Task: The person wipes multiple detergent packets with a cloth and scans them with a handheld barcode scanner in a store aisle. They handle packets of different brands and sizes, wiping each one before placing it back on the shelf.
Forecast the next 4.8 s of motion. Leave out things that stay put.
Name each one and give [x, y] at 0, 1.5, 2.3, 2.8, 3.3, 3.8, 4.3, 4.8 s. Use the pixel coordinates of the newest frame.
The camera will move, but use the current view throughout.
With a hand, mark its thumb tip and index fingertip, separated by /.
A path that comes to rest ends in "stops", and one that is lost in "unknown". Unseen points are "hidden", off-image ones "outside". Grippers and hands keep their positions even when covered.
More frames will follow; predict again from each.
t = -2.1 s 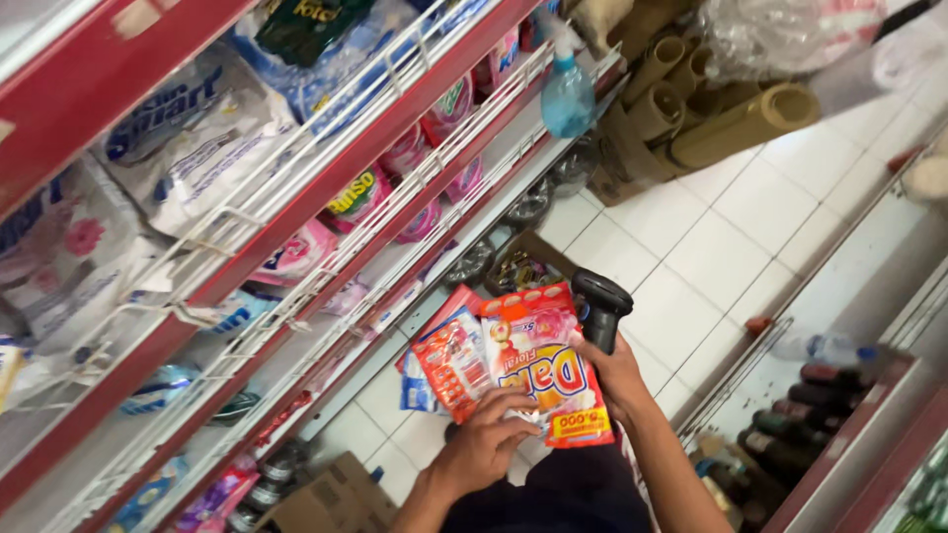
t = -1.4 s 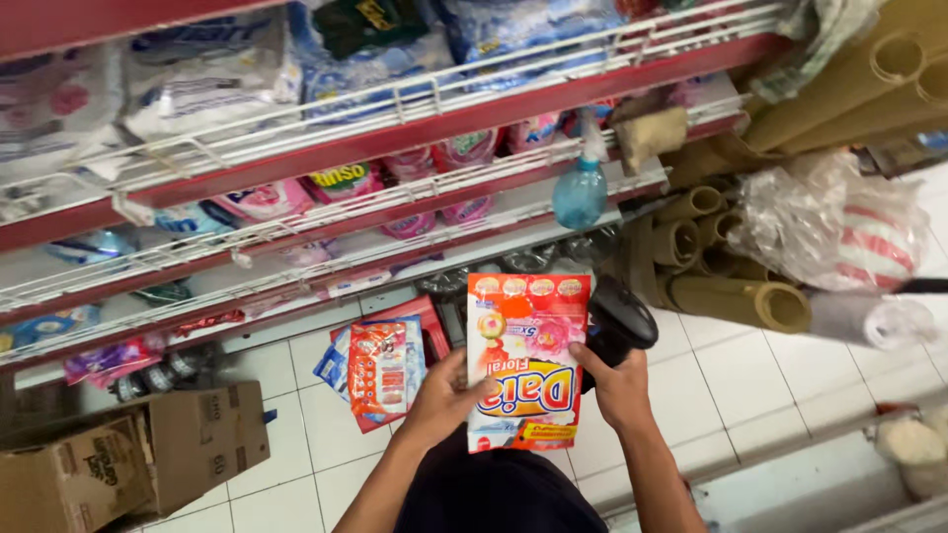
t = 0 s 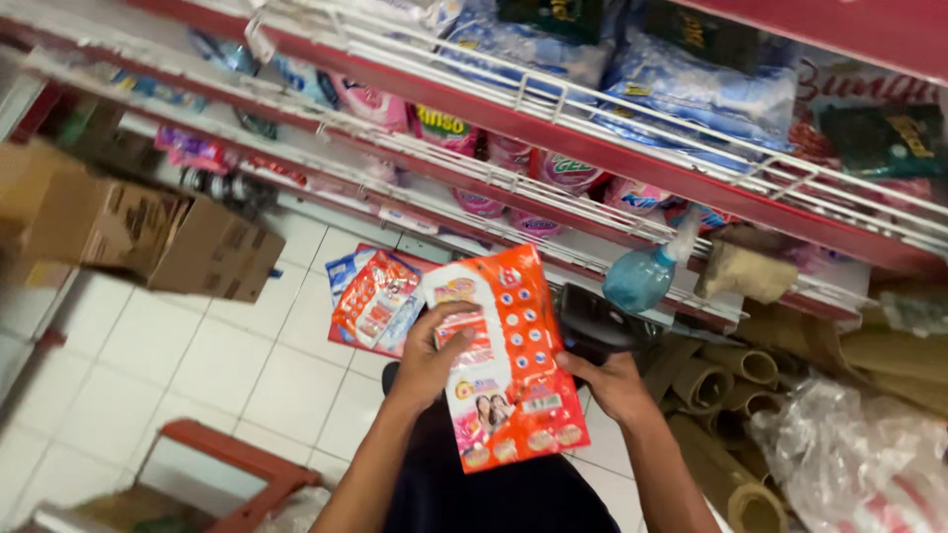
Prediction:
orange and white Daia detergent packet: [505, 358] [341, 266] [372, 215] [421, 221] [526, 254] [779, 328] [721, 330] [666, 362]
black handheld barcode scanner: [595, 329] [445, 322] [520, 210] [573, 116] [613, 86] stops
green and white checked cloth: [914, 308] [914, 308] [914, 308] [914, 308] [914, 308] [914, 308] outside [846, 359]
left hand: [472, 332]/[473, 309] [340, 291]/[333, 270] [361, 251]/[357, 235] [398, 252]/[394, 226] [496, 292]/[494, 262] [755, 345]/[763, 302] [693, 323]/[705, 313] [653, 349]/[678, 340]
right hand: [556, 359]/[561, 330] [433, 349]/[451, 326] [495, 287]/[540, 217] [562, 149]/[604, 128] [708, 230]/[732, 211] outside [863, 391]/[925, 384] [732, 373]/[789, 327]

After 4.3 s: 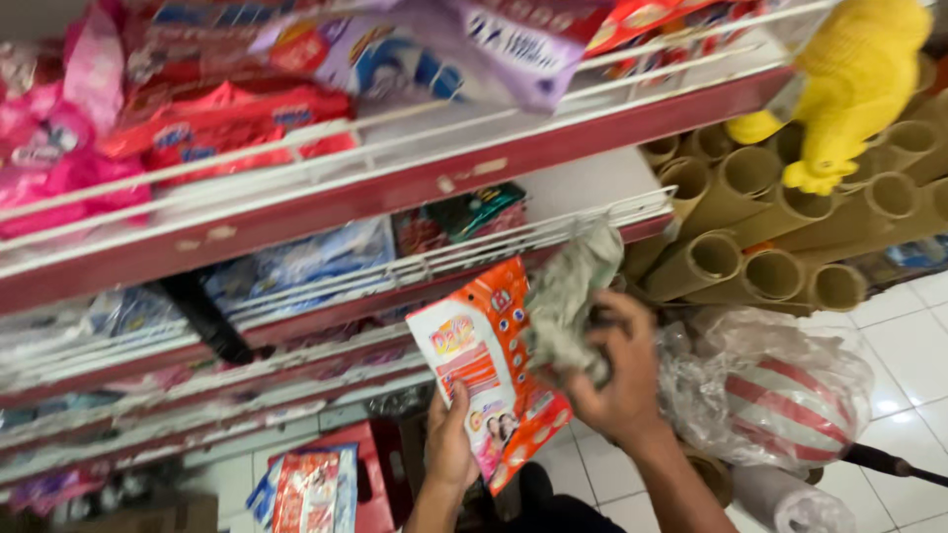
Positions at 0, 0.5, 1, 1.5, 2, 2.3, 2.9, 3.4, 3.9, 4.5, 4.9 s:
orange and white Daia detergent packet: [489, 370] [474, 419] [454, 452] [466, 477] [430, 446] [422, 398] [370, 402] [419, 408] [436, 457] [439, 446] [368, 397]
green and white checked cloth: [570, 301] [501, 375] [488, 401] [479, 418] [462, 417] [444, 465] [448, 433] [469, 461] [444, 431] [448, 425] [455, 414]
left hand: [457, 383]/[476, 361] [452, 418]/[480, 390] [413, 436]/[431, 386] [441, 447]/[438, 405] [398, 438]/[404, 396] [371, 428]/[403, 394] [320, 427]/[362, 390] [378, 409]/[370, 385] [384, 437]/[421, 404] [399, 435]/[430, 408] [302, 423]/[359, 385]
right hand: [576, 366]/[594, 342] [482, 416]/[487, 359] [489, 384]/[507, 354] [452, 426]/[447, 386] [447, 427]/[451, 381] [408, 493]/[402, 444] [427, 481]/[414, 437] [453, 437]/[456, 406] [409, 460]/[409, 396] [416, 432]/[414, 384] [430, 458]/[424, 411]

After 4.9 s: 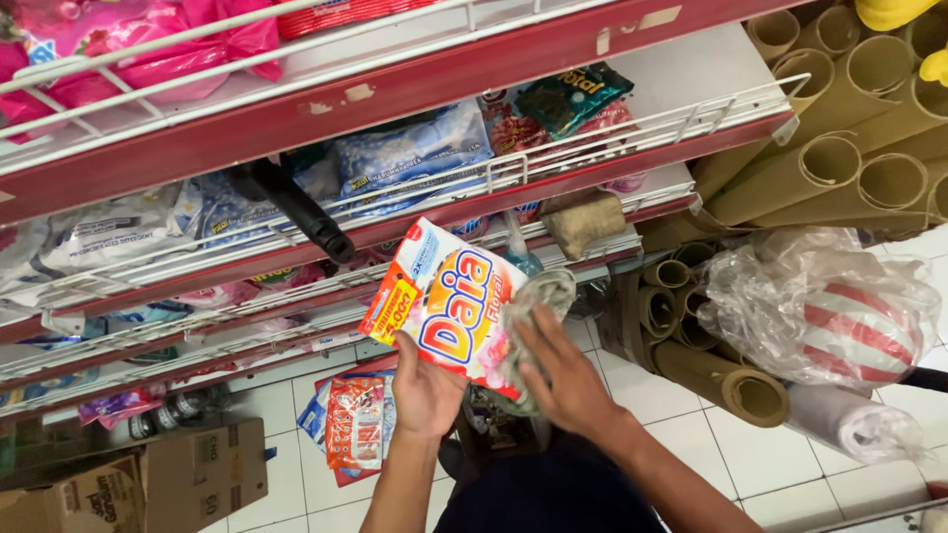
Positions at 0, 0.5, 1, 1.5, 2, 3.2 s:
orange and white Daia detergent packet: [456, 308] [504, 298] [604, 251] [544, 261] [553, 281] outside
green and white checked cloth: [536, 329] [587, 326] [686, 112] [695, 142] stops
left hand: [397, 331]/[444, 298] [459, 316]/[485, 287] [558, 275]/[574, 244] [502, 296]/[509, 261] [518, 300]/[502, 282] outside
right hand: [520, 366]/[513, 322] [586, 319]/[603, 292] [688, 142]/[699, 116] [622, 242]/[643, 190] [609, 297]/[607, 267] outside

